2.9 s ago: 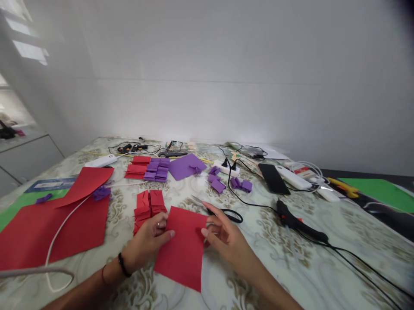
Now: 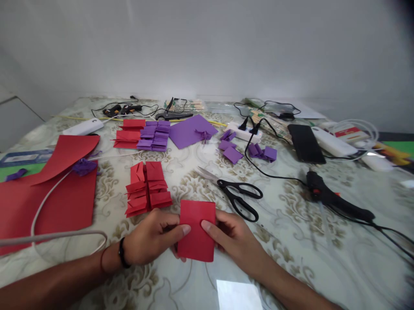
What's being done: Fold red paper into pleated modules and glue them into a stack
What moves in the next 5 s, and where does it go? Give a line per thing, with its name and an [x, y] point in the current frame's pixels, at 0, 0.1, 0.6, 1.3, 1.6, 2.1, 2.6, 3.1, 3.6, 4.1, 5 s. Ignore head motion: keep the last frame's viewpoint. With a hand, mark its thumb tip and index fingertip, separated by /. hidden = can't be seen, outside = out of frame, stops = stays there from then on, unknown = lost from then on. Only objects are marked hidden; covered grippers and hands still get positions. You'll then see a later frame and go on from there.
small red paper sheet: [197, 230] [197, 230] [196, 238] [195, 238] [196, 239] [196, 242] [196, 243] [194, 230] [193, 223] stops
left hand: [192, 226]/[179, 248] [192, 226]/[180, 249] [188, 223]/[176, 239] [191, 224]/[181, 241] [190, 224]/[180, 242] [190, 226]/[176, 242] [189, 226]/[170, 239] [186, 217]/[171, 234] [185, 212]/[177, 229] [185, 213]/[175, 230] [184, 212]/[179, 228]
right hand: [201, 221]/[195, 227] [201, 221]/[195, 227] [200, 222]/[198, 234] [204, 215]/[211, 240] [204, 214]/[209, 240] [207, 211]/[213, 241] [210, 207]/[216, 238] [201, 218]/[207, 240] [196, 223]/[206, 243] [195, 230]/[198, 241] [195, 232]/[198, 241]

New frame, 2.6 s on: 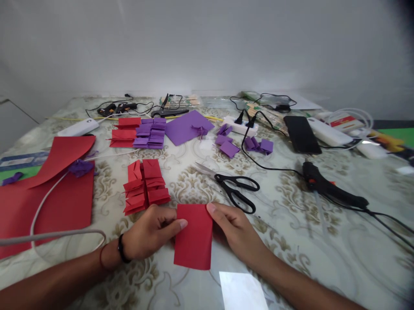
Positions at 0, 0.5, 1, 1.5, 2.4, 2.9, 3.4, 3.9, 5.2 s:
small red paper sheet: [193, 237] [192, 224] [190, 217] [190, 216] [190, 215] [185, 206] [187, 209] [192, 221] [195, 249]
left hand: [186, 220]/[168, 234] [184, 212]/[169, 229] [183, 208]/[175, 225] [183, 208]/[174, 225] [181, 207]/[177, 224] [176, 201]/[164, 218] [178, 204]/[168, 223] [182, 212]/[174, 230] [186, 219]/[178, 233]
right hand: [206, 201]/[214, 231] [197, 213]/[205, 234] [193, 217]/[204, 236] [192, 225]/[196, 235] [192, 226]/[196, 234] [197, 214]/[196, 233] [199, 213]/[200, 234] [199, 211]/[204, 229] [194, 222]/[208, 238]

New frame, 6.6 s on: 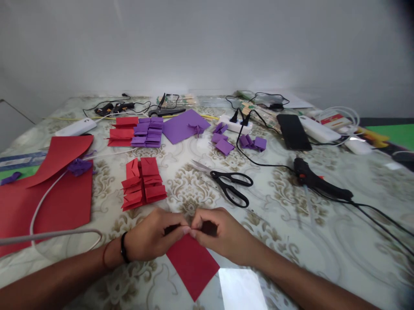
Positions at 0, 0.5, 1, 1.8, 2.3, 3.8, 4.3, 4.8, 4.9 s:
small red paper sheet: [192, 263] [169, 223] [193, 246] [190, 248] [183, 240] [190, 243] [186, 235] [179, 243] [177, 244]
left hand: [188, 228]/[186, 238] [161, 191]/[158, 205] [185, 214]/[185, 228] [181, 219]/[175, 230] [168, 205]/[161, 218] [183, 221]/[178, 229] [183, 219]/[184, 221] [174, 226]/[178, 231] [174, 227]/[177, 233]
right hand: [190, 232]/[197, 237] [197, 232]/[207, 231] [192, 222]/[196, 223] [201, 235]/[202, 230] [209, 216]/[211, 216] [194, 223]/[197, 226] [188, 218]/[188, 222] [183, 229]/[184, 234] [184, 230]/[185, 236]

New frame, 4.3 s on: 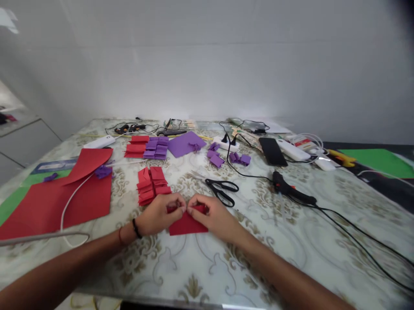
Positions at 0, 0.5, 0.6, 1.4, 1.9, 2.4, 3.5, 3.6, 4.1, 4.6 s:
small red paper sheet: [188, 222] [182, 227] [181, 227] [182, 225] [185, 221] [185, 221] [183, 223] [183, 223] [183, 225] [189, 212]
left hand: [185, 210]/[186, 213] [179, 214]/[181, 219] [179, 215]/[181, 219] [181, 216]/[181, 221] [174, 214]/[170, 217] [181, 211]/[184, 208] [179, 215]/[181, 221] [180, 214]/[182, 220] [177, 220]/[181, 222] [170, 205]/[171, 208]
right hand: [189, 210]/[189, 213] [185, 216]/[186, 220] [186, 217]/[187, 220] [188, 216]/[188, 221] [195, 215]/[195, 217] [193, 212]/[192, 215] [188, 215]/[186, 214] [188, 215]/[187, 216] [188, 221]/[186, 223] [198, 206]/[198, 210]

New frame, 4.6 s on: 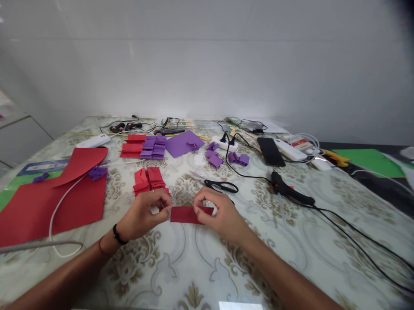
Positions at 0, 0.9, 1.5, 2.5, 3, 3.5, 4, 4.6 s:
small red paper sheet: [188, 214] [174, 221] [181, 222] [190, 206] [181, 207] [176, 213] [178, 208] [172, 198]
left hand: [168, 207]/[169, 211] [167, 207]/[166, 214] [179, 216]/[181, 220] [169, 196]/[169, 199] [176, 205]/[170, 214] [177, 209]/[170, 210] [178, 211]/[170, 211] [166, 192]/[162, 188]
right hand: [197, 208]/[197, 212] [196, 215]/[197, 218] [186, 219]/[185, 222] [197, 196]/[199, 200] [191, 204]/[190, 203] [183, 225]/[180, 195] [192, 207]/[187, 191] [201, 205]/[180, 196]

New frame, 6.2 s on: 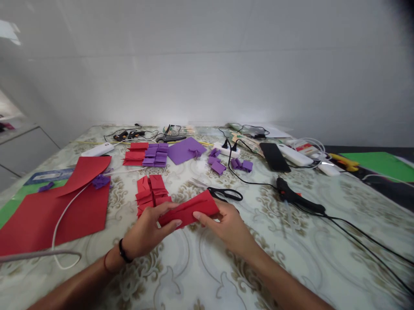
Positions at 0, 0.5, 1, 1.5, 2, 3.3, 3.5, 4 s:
small red paper sheet: [188, 210] [187, 208] [189, 217] [186, 228] stops
left hand: [180, 220]/[181, 206] [177, 217]/[182, 200] [181, 223]/[186, 208] [183, 221]/[180, 228] [184, 225]/[182, 234] stops
right hand: [194, 211]/[194, 215] [193, 210]/[193, 196] [188, 218]/[189, 222] [187, 217]/[184, 222] [193, 208]/[193, 219] [196, 203]/[204, 224] stops

